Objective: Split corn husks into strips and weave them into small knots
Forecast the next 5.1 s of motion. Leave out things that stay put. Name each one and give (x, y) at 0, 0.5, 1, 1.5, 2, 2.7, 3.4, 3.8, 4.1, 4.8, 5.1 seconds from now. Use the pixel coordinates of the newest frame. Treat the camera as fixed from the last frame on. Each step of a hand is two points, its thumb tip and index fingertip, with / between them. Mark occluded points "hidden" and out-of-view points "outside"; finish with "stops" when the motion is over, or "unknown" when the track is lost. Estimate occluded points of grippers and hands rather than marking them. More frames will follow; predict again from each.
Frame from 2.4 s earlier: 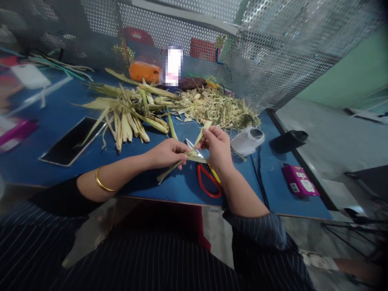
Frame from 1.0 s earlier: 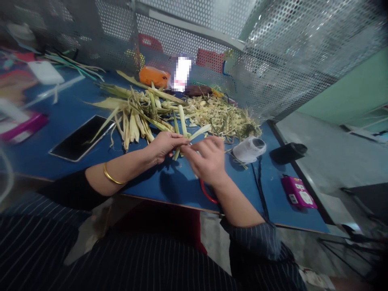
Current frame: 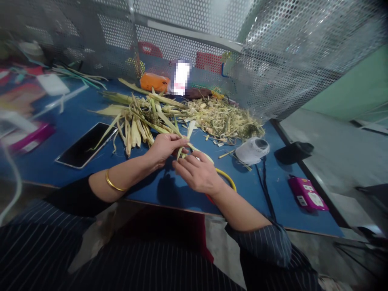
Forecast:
woven corn husk strips: (187, 142) (186, 140) (190, 148) (193, 156) (192, 150) (196, 163) (190, 147) (192, 149) (194, 154) (189, 140) (189, 141)
left hand: (193, 141)/(188, 145) (194, 140)/(186, 143) (196, 142)/(191, 148) (199, 157)/(194, 160) (197, 145)/(197, 155) (199, 165)/(196, 170) (198, 148)/(188, 153) (197, 152)/(190, 153) (200, 155)/(197, 161) (195, 144)/(192, 140) (194, 145)/(191, 140)
right hand: (179, 169)/(173, 163) (192, 151)/(195, 159) (204, 138)/(201, 146) (201, 140)/(202, 147) (218, 132)/(215, 132) (197, 143)/(198, 150) (191, 154)/(198, 162) (197, 142)/(198, 153) (195, 145)/(198, 151) (185, 151)/(187, 159) (185, 153)/(195, 164)

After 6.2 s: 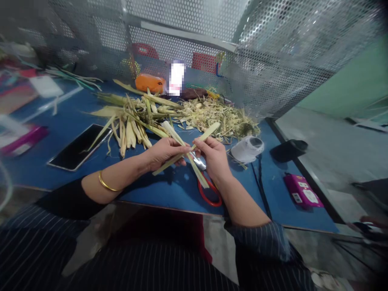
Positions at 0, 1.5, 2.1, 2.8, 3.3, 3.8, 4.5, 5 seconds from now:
woven corn husk strips: (190, 150) (178, 137) (190, 158) (188, 150) (178, 143) (175, 140) (186, 145) (180, 137)
left hand: (192, 149)/(192, 151) (179, 134)/(180, 136) (192, 160)/(189, 168) (189, 151)/(187, 156) (184, 141)/(185, 145) unknown
right hand: (196, 140)/(196, 144) (191, 149)/(195, 158) (188, 143)/(189, 145) (205, 138)/(204, 139) (178, 162)/(174, 158) (175, 162)/(168, 156) (192, 142)/(193, 146) (190, 146)/(187, 146)

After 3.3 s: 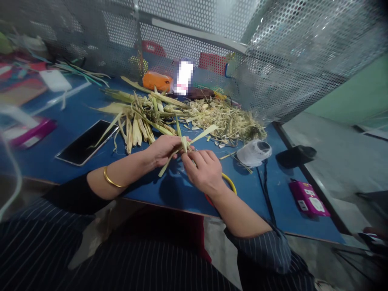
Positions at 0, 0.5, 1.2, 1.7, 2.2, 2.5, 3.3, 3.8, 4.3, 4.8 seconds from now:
woven corn husk strips: (185, 143) (182, 139) (192, 145) (186, 137) (192, 146) (195, 148) (186, 138) (189, 141) (190, 144) (192, 145)
right hand: (184, 162)/(180, 158) (181, 162)/(174, 156) (199, 142)/(199, 146) (197, 147)/(194, 147) (200, 146)/(196, 149) (201, 143)/(203, 153) (187, 152)/(185, 156) (207, 141)/(201, 144) (200, 144)/(200, 151) (196, 149)/(197, 155)

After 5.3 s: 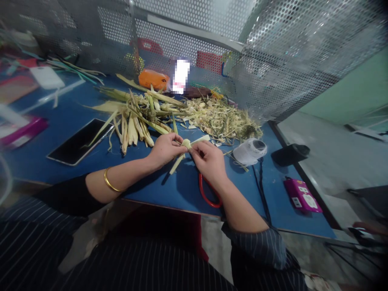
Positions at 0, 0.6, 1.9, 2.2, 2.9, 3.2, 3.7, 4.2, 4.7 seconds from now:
woven corn husk strips: (187, 145) (187, 143) (192, 158) (197, 163) (193, 156) (191, 151) (186, 142) stops
left hand: (189, 150)/(182, 145) (190, 149)/(182, 144) (193, 164)/(191, 164) (192, 171)/(193, 176) (198, 159)/(194, 163) (196, 155)/(191, 159) (194, 146)/(187, 151) (193, 148)/(185, 151) (192, 141)/(188, 146)
right hand: (193, 150)/(193, 156) (196, 149)/(190, 146) (192, 144)/(194, 150) (203, 137)/(204, 145) (207, 134)/(204, 138) (197, 141)/(197, 146) (199, 145)/(199, 139) (179, 157)/(179, 157) (182, 162)/(177, 163)

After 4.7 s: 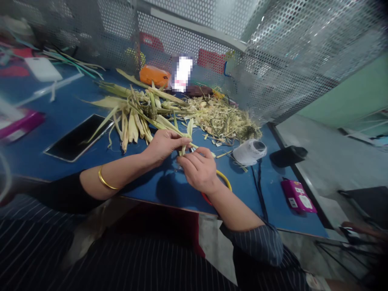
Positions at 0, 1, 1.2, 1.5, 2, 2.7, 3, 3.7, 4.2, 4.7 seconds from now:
woven corn husk strips: (188, 140) (187, 139) (185, 136) (187, 141) (191, 152) (190, 156) (194, 158) (194, 160) (188, 143) (188, 136)
left hand: (194, 140)/(190, 145) (192, 138)/(189, 139) (189, 133)/(189, 137) (197, 142)/(187, 147) (199, 147)/(190, 157) (198, 161)/(193, 166) (198, 158)/(190, 168) (199, 167)/(195, 173) (195, 142)/(185, 150) (194, 138)/(191, 141)
right hand: (183, 161)/(178, 162) (176, 167)/(172, 162) (188, 151)/(192, 141) (189, 150)/(191, 157) (200, 138)/(197, 145) (193, 144)/(193, 143) (192, 144)/(195, 152) (193, 142)/(195, 152) (192, 148)/(193, 156) (197, 146)/(194, 143)

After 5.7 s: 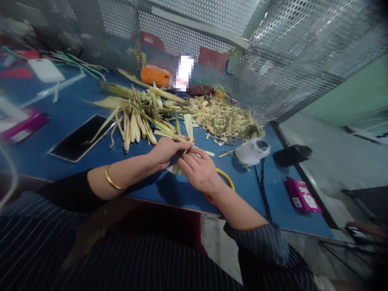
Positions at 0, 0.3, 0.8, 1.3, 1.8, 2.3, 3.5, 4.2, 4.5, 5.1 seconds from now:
woven corn husk strips: (190, 143) (190, 135) (190, 141) (188, 142) (195, 149) (196, 151) (192, 135) (189, 137) (190, 135) (192, 144)
left hand: (196, 145)/(192, 141) (192, 132)/(191, 137) (196, 142)/(192, 143) (194, 137)/(190, 140) (200, 149)/(191, 156) (200, 151)/(194, 159) (197, 140)/(195, 138) (194, 140)/(192, 136) (196, 137)/(193, 137) (195, 146)/(191, 150)
right hand: (181, 164)/(178, 165) (196, 148)/(197, 139) (190, 148)/(191, 155) (194, 149)/(194, 157) (199, 140)/(197, 144) (206, 136)/(202, 141) (182, 152)/(185, 157) (184, 155)/(184, 162) (197, 144)/(200, 140) (206, 135)/(201, 146)

